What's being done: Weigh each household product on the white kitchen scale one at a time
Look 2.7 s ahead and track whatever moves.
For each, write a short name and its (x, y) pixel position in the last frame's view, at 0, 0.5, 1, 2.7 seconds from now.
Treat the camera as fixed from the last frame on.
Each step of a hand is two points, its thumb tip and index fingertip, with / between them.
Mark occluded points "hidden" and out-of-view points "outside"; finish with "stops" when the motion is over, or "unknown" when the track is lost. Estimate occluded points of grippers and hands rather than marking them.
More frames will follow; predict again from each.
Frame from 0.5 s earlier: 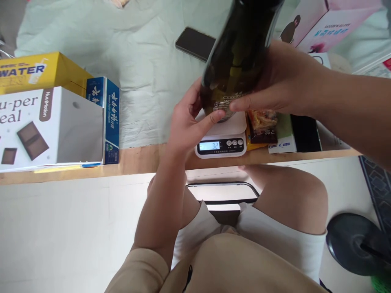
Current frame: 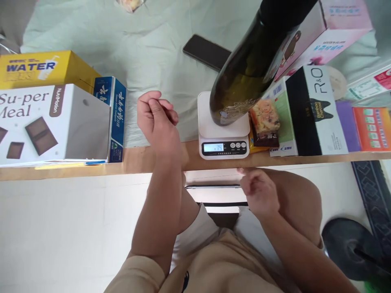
left hand: (152, 89)/(161, 98) (186, 116)/(182, 122) (196, 127)/(191, 132) (189, 125)/(189, 128)
right hand: (258, 180)/(245, 174) (244, 187)/(227, 184) (243, 184)/(229, 181) unknown

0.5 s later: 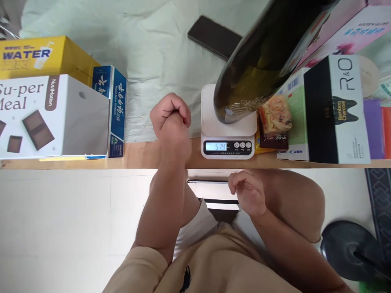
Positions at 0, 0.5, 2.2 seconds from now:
left hand: (188, 115)/(183, 121) (198, 127)/(192, 132) (191, 125)/(190, 128)

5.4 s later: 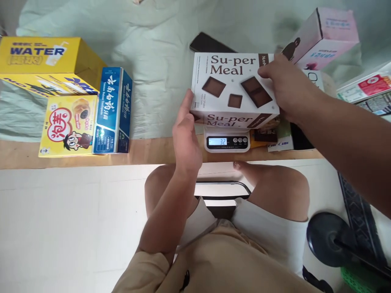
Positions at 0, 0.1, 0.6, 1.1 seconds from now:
left hand: (185, 107)/(194, 92) (185, 106)/(193, 93) (164, 102)/(184, 89) (166, 97)/(181, 92)

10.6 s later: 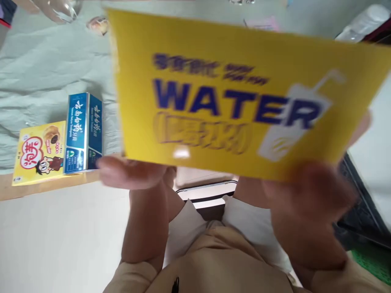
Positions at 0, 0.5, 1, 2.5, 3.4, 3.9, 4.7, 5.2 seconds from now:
yellow WATER box: hidden hidden (349, 90) (314, 83) (314, 83) (314, 83) (314, 83) hidden
blue toothpaste box: (84, 133) (84, 133) (84, 133) (84, 133) (72, 135) (85, 135) (190, 104) (195, 109)

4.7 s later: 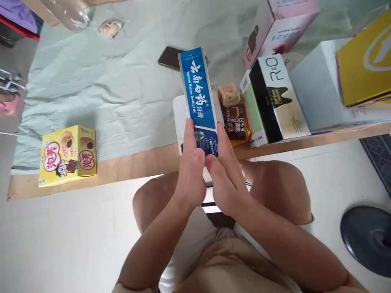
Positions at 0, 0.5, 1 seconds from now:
blue toothpaste box: (199, 101) (205, 107) (205, 107)
left hand: (196, 142)/(191, 114) (131, 115)/(143, 116) (117, 141)/(139, 140)
right hand: (206, 151)/(213, 123) (254, 178)/(249, 146) (236, 174)/(233, 151)

